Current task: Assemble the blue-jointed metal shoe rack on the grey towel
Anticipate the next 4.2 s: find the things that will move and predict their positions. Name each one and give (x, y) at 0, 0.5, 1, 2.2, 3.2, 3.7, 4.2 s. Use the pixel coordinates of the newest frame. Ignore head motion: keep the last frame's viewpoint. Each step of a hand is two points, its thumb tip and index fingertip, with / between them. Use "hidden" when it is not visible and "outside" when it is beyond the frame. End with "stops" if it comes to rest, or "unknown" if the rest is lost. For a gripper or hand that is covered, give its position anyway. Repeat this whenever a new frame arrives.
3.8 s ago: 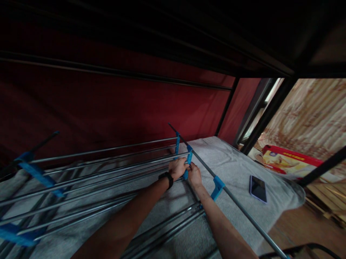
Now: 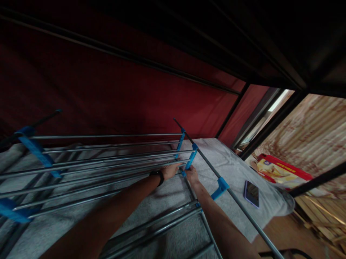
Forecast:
metal shoe rack with blue joints: (132, 175) (135, 174) (136, 175) (137, 174) (138, 175) (125, 195) (84, 246)
left hand: (178, 169)/(183, 164) (185, 171)/(188, 168) (188, 169)/(187, 167) (185, 170)/(185, 170) (187, 170)/(188, 167) (176, 181)/(179, 169) (95, 217)/(114, 195)

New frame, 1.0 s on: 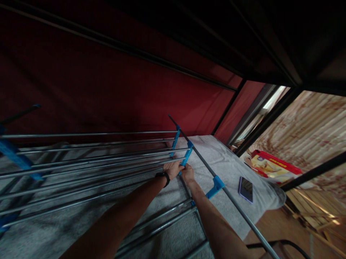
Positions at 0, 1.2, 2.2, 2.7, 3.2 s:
metal shoe rack with blue joints: (128, 175) (128, 174) (130, 175) (115, 197) outside
left hand: (183, 167)/(182, 165) (181, 168)/(181, 168) (182, 168)/(183, 165) (171, 180)/(174, 167) (67, 232)/(94, 203)

